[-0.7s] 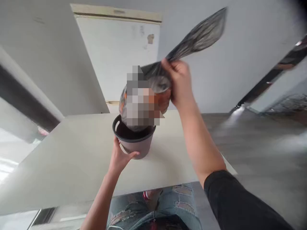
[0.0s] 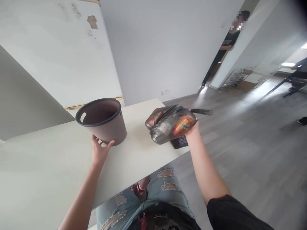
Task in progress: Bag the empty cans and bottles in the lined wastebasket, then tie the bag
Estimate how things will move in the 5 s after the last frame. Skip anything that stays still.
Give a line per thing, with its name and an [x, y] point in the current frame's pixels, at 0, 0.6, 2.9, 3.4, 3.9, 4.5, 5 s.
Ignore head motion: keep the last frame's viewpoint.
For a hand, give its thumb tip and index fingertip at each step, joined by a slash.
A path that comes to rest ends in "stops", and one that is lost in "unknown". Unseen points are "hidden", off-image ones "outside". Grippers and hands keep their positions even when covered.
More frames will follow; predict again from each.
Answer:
black plastic bag filled with cans and bottles: [171, 124] [163, 127] [166, 130] stops
empty black plastic liner bag: [179, 142] [179, 142] [94, 155] [90, 159] [87, 161] [97, 168] [103, 185]
left hand: [114, 140]/[95, 131] [113, 142]/[98, 134] [70, 149]/[88, 148] unknown
right hand: [191, 108]/[187, 115] [176, 114]/[175, 115] [108, 141]/[101, 147] [103, 147]/[104, 151] [102, 149]/[97, 151] [101, 154]/[106, 158] [101, 173]/[110, 171]

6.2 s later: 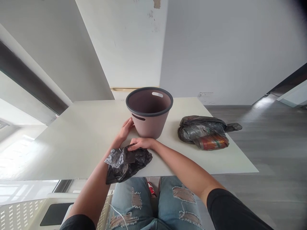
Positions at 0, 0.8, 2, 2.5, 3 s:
mauve wastebasket with dark rim: [149, 112] [142, 115] stops
empty black plastic liner bag: [127, 164] [141, 160] [166, 224] [172, 199] [166, 211]
left hand: [132, 119]/[136, 119] [125, 118]/[125, 122] [158, 196]/[157, 197] [97, 167]/[96, 158] [136, 195]/[136, 195]
right hand: [127, 151]/[133, 154] [158, 140]/[150, 146] [186, 200]/[179, 197] [243, 198]/[232, 175] [162, 203]/[168, 172]

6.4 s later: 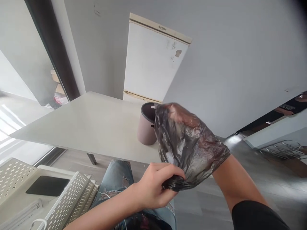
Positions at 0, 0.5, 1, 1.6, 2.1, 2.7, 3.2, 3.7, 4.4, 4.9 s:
mauve wastebasket with dark rim: [147, 125] [147, 125] [147, 125] [147, 125] [147, 125] [153, 121] [181, 114] [192, 118] stops
empty black plastic liner bag: [188, 146] [154, 127] [154, 125] [155, 123] [153, 119] [158, 118] [183, 109] [195, 114] stops
left hand: [173, 183]/[183, 182] [126, 136]/[125, 128] [144, 128]/[148, 116] [139, 115]/[142, 119] [138, 132]/[135, 123] [129, 134]/[132, 133] [126, 134]/[132, 130] [128, 132]/[131, 131] [125, 127]/[115, 131] [125, 127]/[114, 131]

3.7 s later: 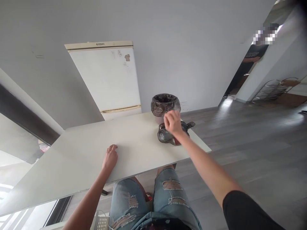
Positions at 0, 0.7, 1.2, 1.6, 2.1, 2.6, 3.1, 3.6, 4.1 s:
black plastic bag filled with cans and bottles: [168, 134] [168, 134] [168, 134] [168, 134] [168, 134] [168, 134] [168, 134] [175, 133] [141, 142]
left hand: [114, 153]/[117, 149] [106, 150]/[97, 159] [105, 150]/[97, 159] [105, 150]/[97, 159] [104, 149]/[97, 158] [106, 149]/[98, 158] stops
right hand: [163, 120]/[162, 120] [148, 152]/[158, 151] [151, 152]/[161, 150] [151, 155]/[161, 151] [153, 156]/[162, 151] [154, 157]/[162, 152] [153, 160]/[162, 159] [193, 122]/[190, 123] [151, 139]/[153, 142]

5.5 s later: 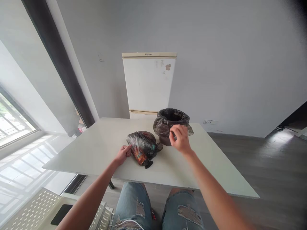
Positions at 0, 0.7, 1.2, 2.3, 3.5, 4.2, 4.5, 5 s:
black plastic bag filled with cans and bottles: [143, 148] [145, 146] [142, 151] [146, 152] [149, 152] [145, 150] [146, 151] [142, 155]
clear plastic bottle with teal cap: hidden [142, 143] [141, 150] hidden hidden hidden hidden hidden
left hand: [132, 145]/[125, 153] [141, 151]/[138, 151] [130, 150]/[128, 152] [140, 146]/[140, 148] [136, 164]/[137, 162] [134, 163]/[132, 160] [131, 162]/[132, 160] [116, 166]/[115, 159]
right hand: [170, 134]/[167, 131] [146, 141]/[148, 142] [149, 154]/[144, 148] [147, 144]/[147, 140] [163, 152]/[158, 141] [144, 169]/[139, 167] [151, 168]/[150, 170] [153, 161]/[154, 162]

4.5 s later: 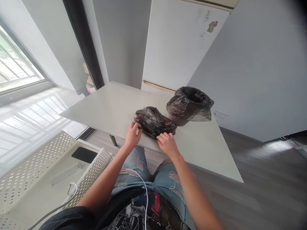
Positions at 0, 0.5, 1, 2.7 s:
black plastic bag filled with cans and bottles: [154, 123] [151, 126] [151, 126] [145, 126]
clear plastic bottle with teal cap: hidden hidden [150, 131] [154, 119]
left hand: [140, 130]/[142, 128] [127, 129]/[127, 123] [131, 126]/[133, 124] [129, 123]/[130, 120]
right hand: [158, 139]/[156, 140] [162, 133]/[163, 134] [171, 116]/[168, 118] [155, 121]/[156, 115]

